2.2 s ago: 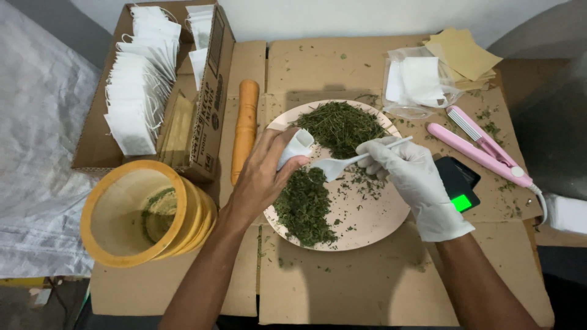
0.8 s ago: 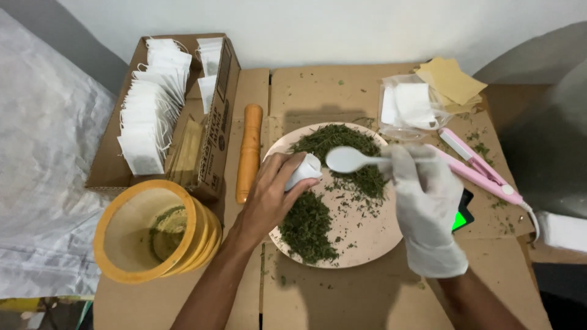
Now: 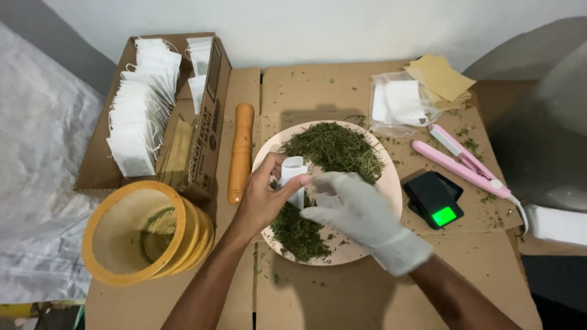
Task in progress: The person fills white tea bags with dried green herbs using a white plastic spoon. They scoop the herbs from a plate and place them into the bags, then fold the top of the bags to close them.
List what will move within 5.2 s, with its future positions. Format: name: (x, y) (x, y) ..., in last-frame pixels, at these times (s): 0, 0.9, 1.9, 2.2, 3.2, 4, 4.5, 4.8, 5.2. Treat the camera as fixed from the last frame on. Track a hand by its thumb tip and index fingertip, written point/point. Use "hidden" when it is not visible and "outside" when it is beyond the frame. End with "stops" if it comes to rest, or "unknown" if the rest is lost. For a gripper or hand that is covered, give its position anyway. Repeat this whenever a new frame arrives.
white tea bag: (293, 179) (311, 171) (290, 164) (292, 170) (301, 187) (310, 206) (311, 209) (305, 210) (304, 209)
white plastic spoon: hidden (349, 227) (362, 182) (359, 170) (343, 191) (340, 206) (343, 211) (349, 217) (353, 217)
left hand: (305, 183)/(288, 168) (303, 179)/(301, 167) (279, 161)/(287, 157) (286, 168)/(292, 161) (310, 208)/(310, 177) (317, 229)/(324, 197) (315, 230)/(325, 199) (311, 226)/(321, 201) (311, 227)/(321, 200)
right hand: (300, 207)/(310, 183) (300, 194)/(303, 180) (360, 197)/(365, 196) (358, 173)/(357, 172) (344, 203)/(342, 191) (326, 213)/(331, 202) (336, 221)/(337, 209) (350, 227)/(353, 214) (353, 224)/(353, 213)

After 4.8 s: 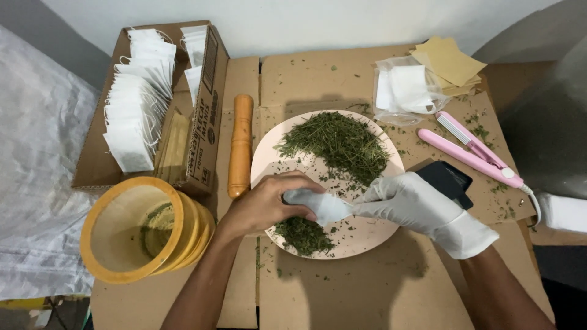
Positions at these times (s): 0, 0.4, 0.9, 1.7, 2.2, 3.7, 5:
white tea bag: (308, 203) (306, 202) (306, 203) (307, 203) (309, 206) (316, 171) (323, 166)
left hand: (314, 220)/(324, 194) (314, 221)/(325, 193) (311, 220)/(322, 193) (314, 221)/(324, 195) (317, 223)/(326, 200) (307, 174)/(307, 165) (315, 182)/(315, 177)
right hand: (355, 220)/(358, 207) (357, 217)/(357, 205) (364, 220)/(366, 206) (353, 224)/(355, 208) (343, 226)/(343, 210) (321, 179)/(327, 170) (322, 208)/(323, 193)

